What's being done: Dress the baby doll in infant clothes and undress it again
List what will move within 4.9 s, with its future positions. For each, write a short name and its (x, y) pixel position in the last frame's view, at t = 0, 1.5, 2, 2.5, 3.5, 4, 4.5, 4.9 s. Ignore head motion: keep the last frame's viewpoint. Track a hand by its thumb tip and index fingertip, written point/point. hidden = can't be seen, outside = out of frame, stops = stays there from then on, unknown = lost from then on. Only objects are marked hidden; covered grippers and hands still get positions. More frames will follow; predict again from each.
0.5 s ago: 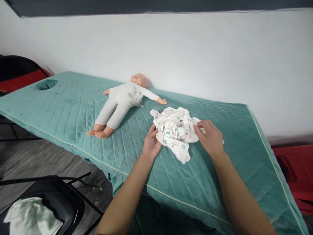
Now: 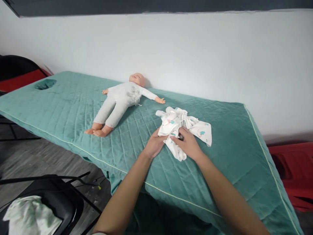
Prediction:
white printed baby shirt: (192, 127) (178, 135) (176, 135) (181, 136) (166, 159) (169, 150) (173, 156) (169, 150)
white printed baby pants: (173, 134) (267, 189) (255, 155) (245, 162) stops
left hand: (170, 136)/(170, 123) (157, 126)/(160, 123) (157, 127)/(159, 124) (167, 133)/(168, 128) (140, 131)/(158, 126) (127, 115)/(139, 106) (140, 124)/(141, 120) (163, 141)/(164, 136)
right hand: (173, 137)/(176, 137) (260, 175)/(257, 176) (251, 146)/(253, 146) (265, 172)/(264, 165) (194, 161)/(189, 139) (236, 131)/(217, 132) (227, 136)/(215, 132) (174, 142)/(178, 136)

